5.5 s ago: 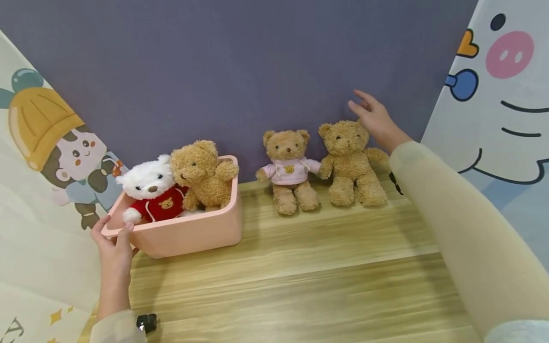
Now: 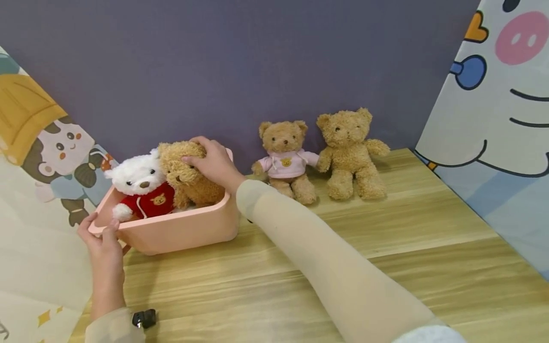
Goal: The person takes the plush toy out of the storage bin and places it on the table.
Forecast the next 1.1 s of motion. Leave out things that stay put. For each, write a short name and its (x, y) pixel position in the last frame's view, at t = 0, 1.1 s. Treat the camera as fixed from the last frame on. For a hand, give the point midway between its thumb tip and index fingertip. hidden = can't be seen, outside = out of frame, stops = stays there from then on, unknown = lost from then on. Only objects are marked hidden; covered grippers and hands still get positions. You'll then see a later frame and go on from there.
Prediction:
tan teddy bear: (194, 183) (201, 138)
right hand: (184, 149) (208, 86)

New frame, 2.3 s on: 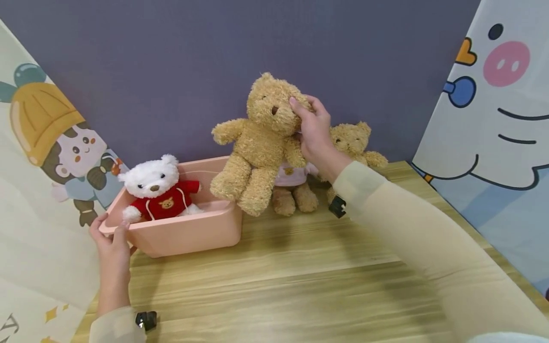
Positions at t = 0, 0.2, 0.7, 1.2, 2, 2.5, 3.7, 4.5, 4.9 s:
tan teddy bear: hidden (269, 150) (287, 169) (293, 196) (293, 203) (296, 205) (296, 205) (299, 216) (299, 218)

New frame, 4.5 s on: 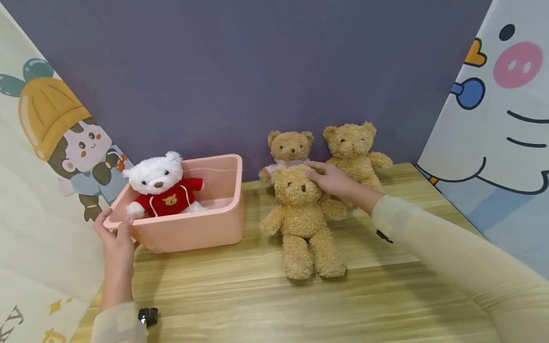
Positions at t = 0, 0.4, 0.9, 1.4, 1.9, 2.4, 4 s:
white teddy bear in red hoodie: (165, 197) (165, 197) (165, 197) (165, 197) (165, 197) (165, 197) (160, 209)
right hand: (308, 166) (307, 166) (307, 153) (275, 134) (241, 130) (205, 136) (154, 202)

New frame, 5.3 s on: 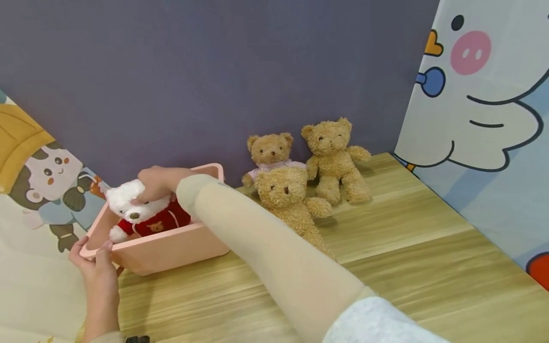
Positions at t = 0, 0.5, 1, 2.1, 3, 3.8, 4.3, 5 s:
white teddy bear in red hoodie: (150, 218) (148, 217) (145, 218) (127, 214) (191, 175) (300, 160) (355, 152) (368, 192)
right hand: (135, 197) (133, 189) (132, 186) (156, 193) (250, 178) (379, 157) (434, 143) (397, 161)

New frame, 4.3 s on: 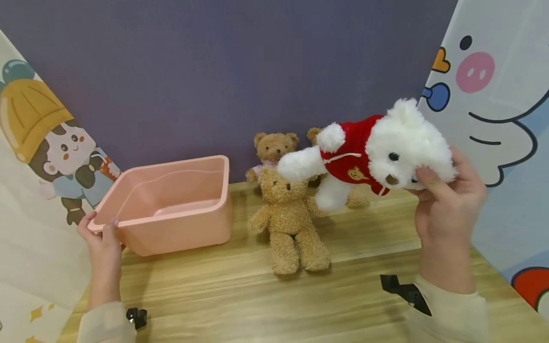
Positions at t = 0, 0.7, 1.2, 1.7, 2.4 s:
white teddy bear in red hoodie: (357, 154) (366, 195) (359, 205) (356, 202) (355, 210)
right hand: (431, 151) (396, 166) (372, 167) (361, 164) (362, 174)

